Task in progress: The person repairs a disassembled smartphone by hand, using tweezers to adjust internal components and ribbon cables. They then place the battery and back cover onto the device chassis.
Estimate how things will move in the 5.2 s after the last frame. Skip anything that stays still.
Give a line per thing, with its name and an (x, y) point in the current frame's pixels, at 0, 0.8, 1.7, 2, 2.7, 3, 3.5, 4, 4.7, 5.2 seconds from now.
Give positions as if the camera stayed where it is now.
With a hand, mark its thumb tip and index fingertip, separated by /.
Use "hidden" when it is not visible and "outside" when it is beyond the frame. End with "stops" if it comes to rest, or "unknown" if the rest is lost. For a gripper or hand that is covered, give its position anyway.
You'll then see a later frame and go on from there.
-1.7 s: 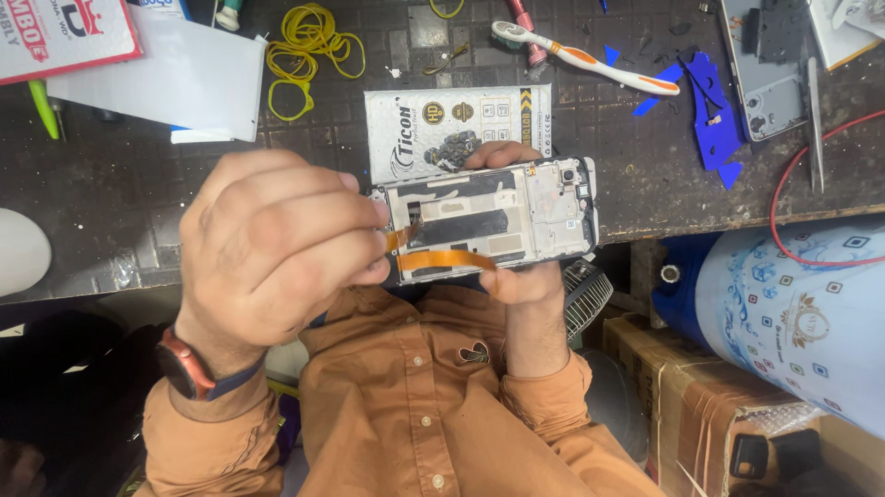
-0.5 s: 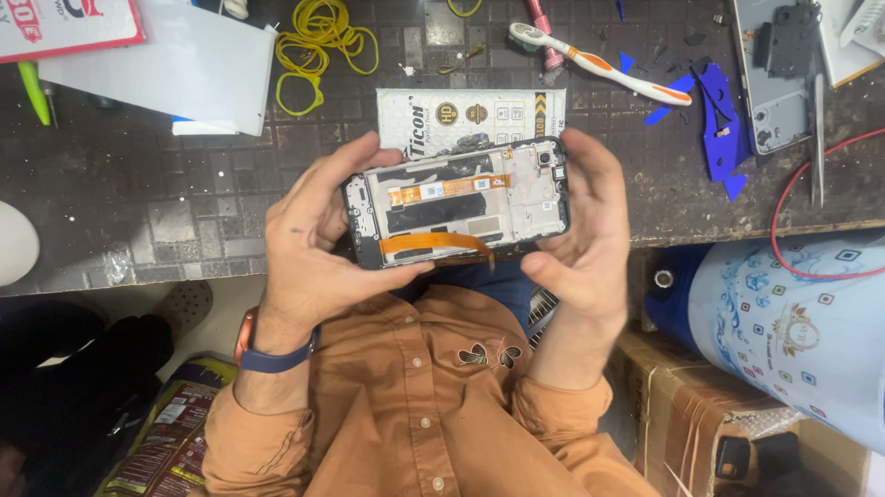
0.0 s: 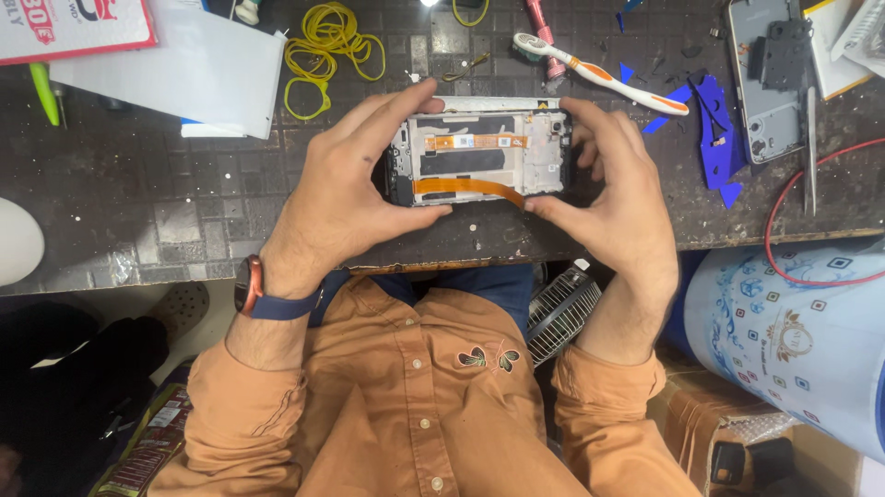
left hand: (443, 213)/(434, 77) (440, 219)/(416, 101) (425, 224)/(398, 112) (422, 218)/(403, 105) (415, 218)/(401, 110) (416, 218)/(385, 111) (413, 216)/(385, 121) (421, 210)/(438, 170) (424, 208)/(437, 182) (423, 210)/(437, 181)
right hand: (528, 214)/(565, 106) (539, 205)/(554, 101) (534, 200)/(538, 93) (535, 197)/(544, 94) (464, 178)/(477, 151) (473, 178)/(493, 157) (477, 162)/(492, 155) (473, 159)/(486, 150) (819, 99)/(831, 96) (820, 101)/outside

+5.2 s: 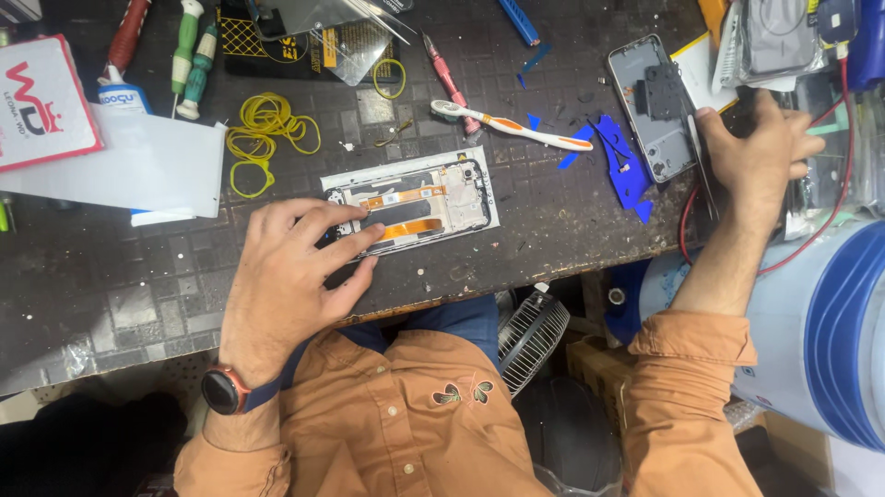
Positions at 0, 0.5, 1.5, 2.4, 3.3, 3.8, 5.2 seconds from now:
white phone battery: (702, 76) (709, 99) (791, 207) (410, 214) (391, 216) stops
left hand: (368, 261)/(376, 234) (368, 261)/(376, 234) (364, 262)/(371, 237) (357, 267)/(337, 204) (358, 265)/(347, 230) (358, 264)/(349, 233) (360, 265)/(370, 233)
right hand: (703, 121)/(755, 102) (720, 120)/(728, 136) (852, 229)/(855, 224) (431, 227)/(458, 181) (412, 223)/(440, 177) (412, 224)/(440, 179) (447, 244)/(471, 214)

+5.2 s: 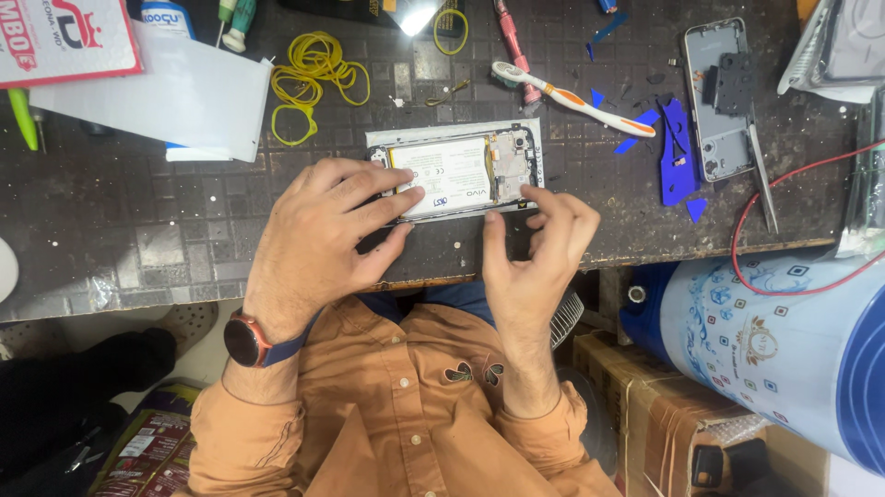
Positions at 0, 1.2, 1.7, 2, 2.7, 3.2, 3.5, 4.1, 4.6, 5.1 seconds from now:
black motherboard cover: (730, 84) (730, 84) (730, 84) (730, 84) (763, 78) (675, 159) (595, 165) (591, 176) (585, 182) (573, 185)
left hand: (402, 225)/(419, 193) (402, 227)/(401, 151) (404, 226)/(402, 152) (403, 222)/(386, 130) (400, 225)/(385, 132) (396, 227)/(376, 131) (391, 211)/(381, 180) (360, 188)/(337, 205) (333, 197)/(328, 187) (364, 189)/(358, 139)
right hand: (491, 216)/(526, 186) (501, 206)/(534, 187) (725, 188)/(749, 179) (743, 137)/(781, 102) (772, 99)/(796, 85) (657, 170)/(699, 136) (585, 180)/(617, 151) (579, 193)/(638, 139) (582, 191)/(623, 145) (576, 194)/(602, 145)

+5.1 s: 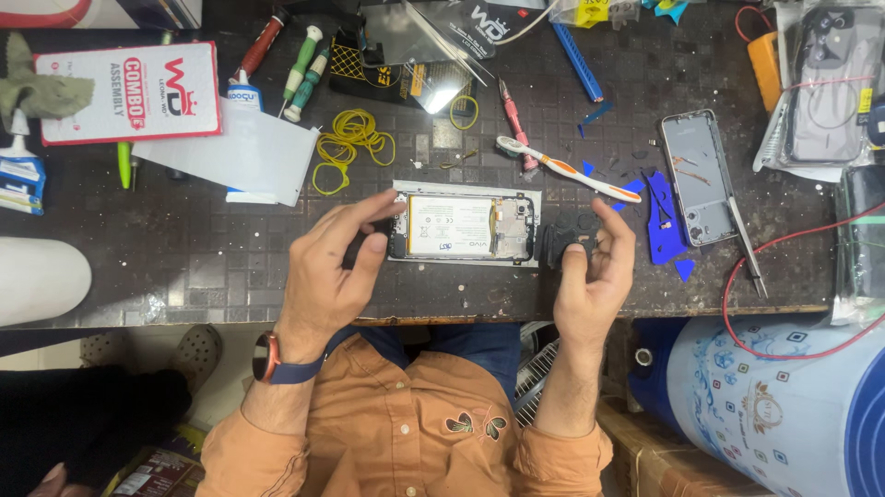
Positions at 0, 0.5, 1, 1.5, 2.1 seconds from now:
black motherboard cover: (571, 237) (579, 241) (603, 252) (596, 240) (606, 247)
left hand: (391, 230)/(390, 190) (402, 232)/(399, 202) (408, 237)/(405, 212) (414, 245)/(411, 221) (414, 244)/(410, 217)
right hand: (576, 247)/(598, 205) (585, 249)/(602, 204) (590, 258)/(608, 205) (572, 260)/(621, 202) (597, 265)/(620, 203)

